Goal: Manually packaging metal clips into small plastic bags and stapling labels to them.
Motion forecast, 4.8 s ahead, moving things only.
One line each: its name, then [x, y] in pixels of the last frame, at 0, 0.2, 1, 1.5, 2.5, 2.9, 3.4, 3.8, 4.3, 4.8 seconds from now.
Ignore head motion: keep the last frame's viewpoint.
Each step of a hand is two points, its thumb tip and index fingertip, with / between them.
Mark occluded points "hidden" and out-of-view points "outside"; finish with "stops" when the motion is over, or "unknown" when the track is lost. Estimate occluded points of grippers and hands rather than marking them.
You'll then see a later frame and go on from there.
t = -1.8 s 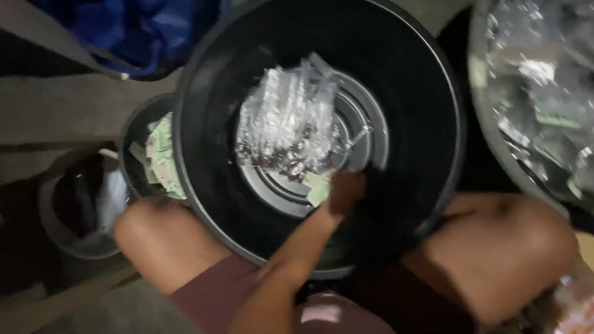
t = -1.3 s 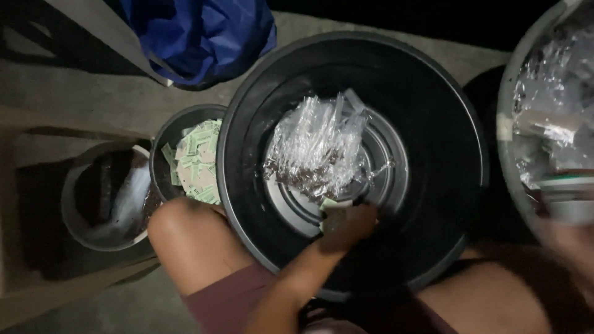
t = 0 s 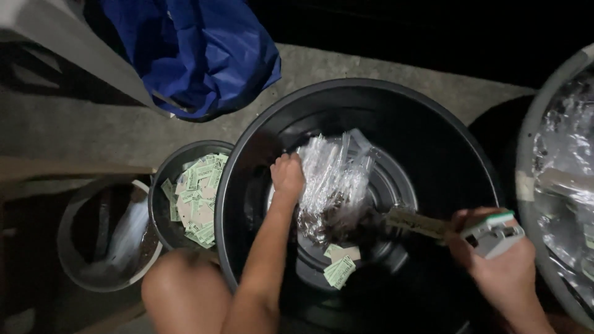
green and white stapler: [492, 234] [479, 229] [542, 282] [566, 323] [495, 217] [527, 214] [449, 206] [480, 207] [579, 303] [467, 219]
green cardboard label: [416, 224] [413, 239] [439, 255] [451, 315] [428, 203] [459, 197] [406, 196] [425, 202] [459, 320] [404, 272]
small clear bag of clips: [290, 186] [312, 174] outside outside [382, 227] [418, 210] [400, 230] [407, 249] outside [406, 310]
small clear bag of clips: hidden hidden hidden hidden hidden [302, 175] [318, 170] [393, 274] outside hidden
left hand: [297, 169]/[296, 163] [308, 161]/[304, 160] outside/[385, 285] outside [400, 184]/[399, 169] [306, 175]/[303, 176] [327, 155]/[318, 160] [399, 293]/[375, 274] outside [405, 278]/[402, 277]
right hand: [450, 236]/[472, 218] [439, 232]/[450, 223] [456, 256]/[482, 260] [472, 298]/[521, 301] [447, 220]/[463, 208] [484, 210]/[497, 201] [422, 211]/[447, 202] [432, 217]/[471, 209] [478, 303]/[503, 286] [443, 205]/[445, 218]

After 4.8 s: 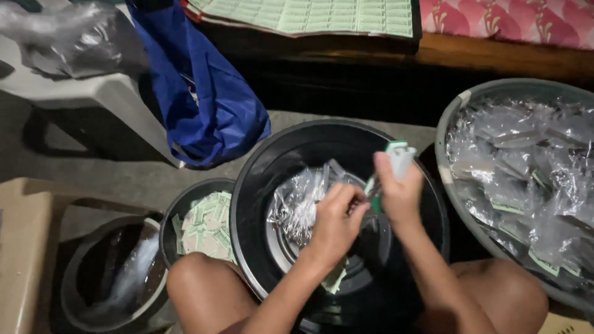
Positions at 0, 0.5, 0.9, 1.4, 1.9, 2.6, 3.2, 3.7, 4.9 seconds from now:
green and white stapler: [394, 165] [405, 207] [419, 200] [417, 196] [385, 191] [433, 191] [446, 179] [401, 171] [401, 175]
green cardboard label: [364, 198] [363, 229] [384, 211] [382, 205] [361, 181] [388, 202] [374, 197] [370, 208] [371, 212]
small clear bag of clips: [369, 223] [360, 250] [369, 205] [370, 217] [352, 205] [373, 239] [372, 232] [379, 243] [381, 241]
small clear bag of clips: hidden hidden [303, 194] [303, 192] [336, 181] [368, 238] hidden hidden hidden
left hand: [366, 205]/[362, 198] [359, 234]/[357, 225] [302, 176]/[305, 173] [296, 188]/[293, 183] [337, 173]/[329, 162] [389, 214]/[394, 214] [379, 204]/[375, 194] [376, 216]/[370, 204] [375, 218]/[368, 209]
right hand: [379, 158]/[384, 169] [383, 222]/[396, 210] [398, 209]/[405, 203] [396, 202]/[404, 198] [367, 198]/[381, 187] [388, 205]/[407, 188] [440, 155]/[427, 165] [386, 157]/[390, 179] [390, 163]/[393, 179]

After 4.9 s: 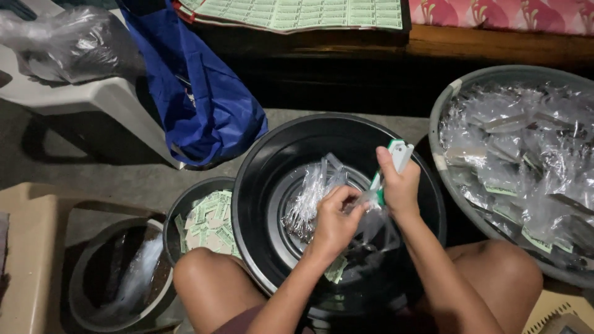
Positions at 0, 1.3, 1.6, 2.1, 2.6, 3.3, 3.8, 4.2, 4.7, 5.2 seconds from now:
green and white stapler: [394, 162] [393, 159] [397, 159] [408, 179] [389, 187] [402, 189] [415, 176] [415, 180] [440, 169] outside
green cardboard label: [365, 199] [363, 196] [359, 191] [367, 174] [359, 185] [365, 194] [368, 189] [372, 196] [406, 181] hidden
small clear bag of clips: [376, 227] [378, 222] [363, 219] [358, 201] [356, 207] [349, 237] [353, 223] [368, 226] [391, 225] [556, 111]
left hand: [369, 205]/[362, 196] [373, 200]/[367, 192] [359, 198]/[349, 187] [375, 213]/[336, 162] [340, 191]/[335, 182] [365, 205]/[370, 183] [375, 217]/[372, 194] [383, 218]/[379, 198] [392, 256]/[384, 246] [362, 267]/[365, 254]
right hand: [382, 151]/[386, 167] [387, 144]/[386, 161] [392, 140]/[390, 155] [377, 189]/[394, 181] [372, 199]/[384, 187] [382, 198]/[395, 191] [392, 193]/[397, 179] [399, 196]/[405, 180] [422, 186]/[433, 164] outside

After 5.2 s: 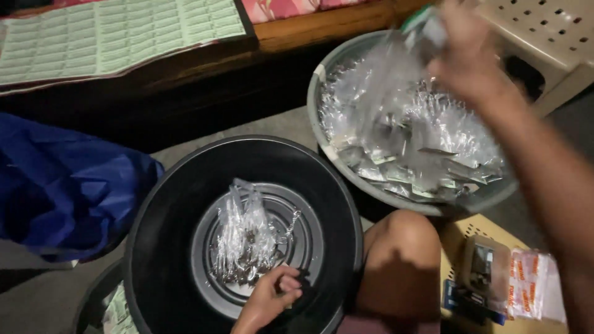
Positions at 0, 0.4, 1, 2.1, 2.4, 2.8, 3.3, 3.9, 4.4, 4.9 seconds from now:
green and white stapler: [427, 30] [440, 103] hidden [298, 195] [284, 218] [296, 196] [300, 183] [277, 195] [298, 220] [308, 190]
small clear bag of clips: [390, 83] [441, 80] hidden hidden hidden hidden hidden hidden hidden hidden
green cardboard label: hidden hidden hidden [299, 287] [287, 250] [291, 220] [283, 211] [243, 215] [248, 255] [234, 247]
small clear bag of clips: hidden hidden hidden hidden hidden [231, 231] [218, 229] [227, 243] [246, 297] [251, 288]
left hand: [299, 292]/[299, 276] [267, 294]/[273, 281] [260, 279]/[265, 273] [304, 277]/[297, 274] [273, 213]/[283, 226] [221, 206]/[220, 216] [213, 217]/[217, 226] [237, 245]/[213, 234] [244, 268]/[239, 265] [242, 253]/[223, 242]
right hand: [430, 50]/[428, 30] [450, 116]/[455, 109] [341, 197]/[354, 196] [294, 216]/[298, 200] [281, 242]/[283, 224] [291, 218]/[292, 200] [291, 198]/[296, 191] [257, 212]/[266, 200] [264, 243]/[278, 222] [303, 178]/[301, 174]

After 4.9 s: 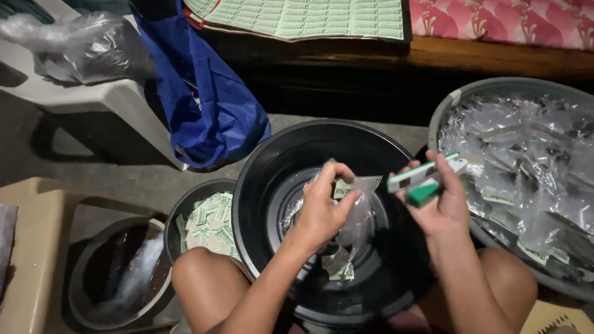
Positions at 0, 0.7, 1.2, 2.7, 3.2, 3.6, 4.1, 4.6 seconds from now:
green and white stapler: [427, 176] [389, 169] [408, 158] [382, 162] [411, 168] [417, 169] [370, 178] [424, 182]
green cardboard label: [357, 186] [366, 197] [368, 165] [356, 169] [370, 184] [349, 182] [354, 211] [376, 205]
small clear bag of clips: [356, 223] [366, 226] [354, 193] [353, 197] [352, 219] [340, 221] [356, 238] [370, 230]
small clear bag of clips: hidden hidden hidden [335, 176] [346, 222] hidden hidden hidden
left hand: [358, 195]/[353, 176] [368, 203]/[364, 193] [367, 168]/[361, 160] [340, 202]/[327, 190] [348, 186]/[363, 184] [341, 190]/[331, 178] [358, 217]/[353, 210] [361, 202]/[366, 200]
right hand: [429, 163]/[426, 160] [381, 157]/[381, 173] [390, 161]/[391, 157] [365, 176]/[377, 163] [377, 185]/[387, 173] [395, 160]/[405, 158] [359, 169]/[364, 185] [419, 165]/[425, 176]

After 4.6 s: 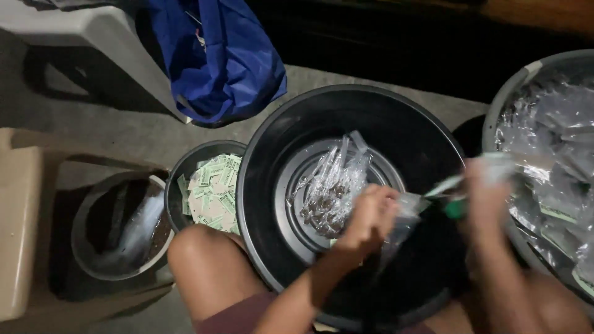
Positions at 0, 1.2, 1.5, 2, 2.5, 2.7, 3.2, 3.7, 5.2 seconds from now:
green and white stapler: [473, 181] [460, 177] [441, 185] [483, 204] [471, 194] [454, 182] [482, 181] [482, 184] [480, 170]
green cardboard label: [409, 203] [413, 171] [396, 177] [425, 191] [414, 177] [410, 173] [426, 177] [423, 181] [361, 186]
small clear bag of clips: [397, 232] [397, 186] [385, 197] [401, 211] [398, 204] [393, 202] [402, 221] [390, 235] [354, 218]
small clear bag of clips: hidden [327, 133] [340, 138] [382, 125] [393, 146] [398, 164] [397, 213] [385, 238] hidden
left hand: [392, 197]/[397, 195] [325, 138]/[321, 131] [343, 129]/[334, 123] [387, 104]/[380, 97] [399, 111]/[384, 108] [415, 141]/[396, 139] [448, 199]/[465, 159] [412, 197]/[419, 185] [362, 195]/[354, 179]
right hand: [473, 160]/[476, 173] [431, 182]/[448, 178] [411, 194]/[429, 183] [444, 205]/[461, 197] [428, 195]/[448, 188] [414, 182]/[437, 174] [432, 185]/[461, 167] [427, 187]/[451, 180] [511, 148]/[477, 159]

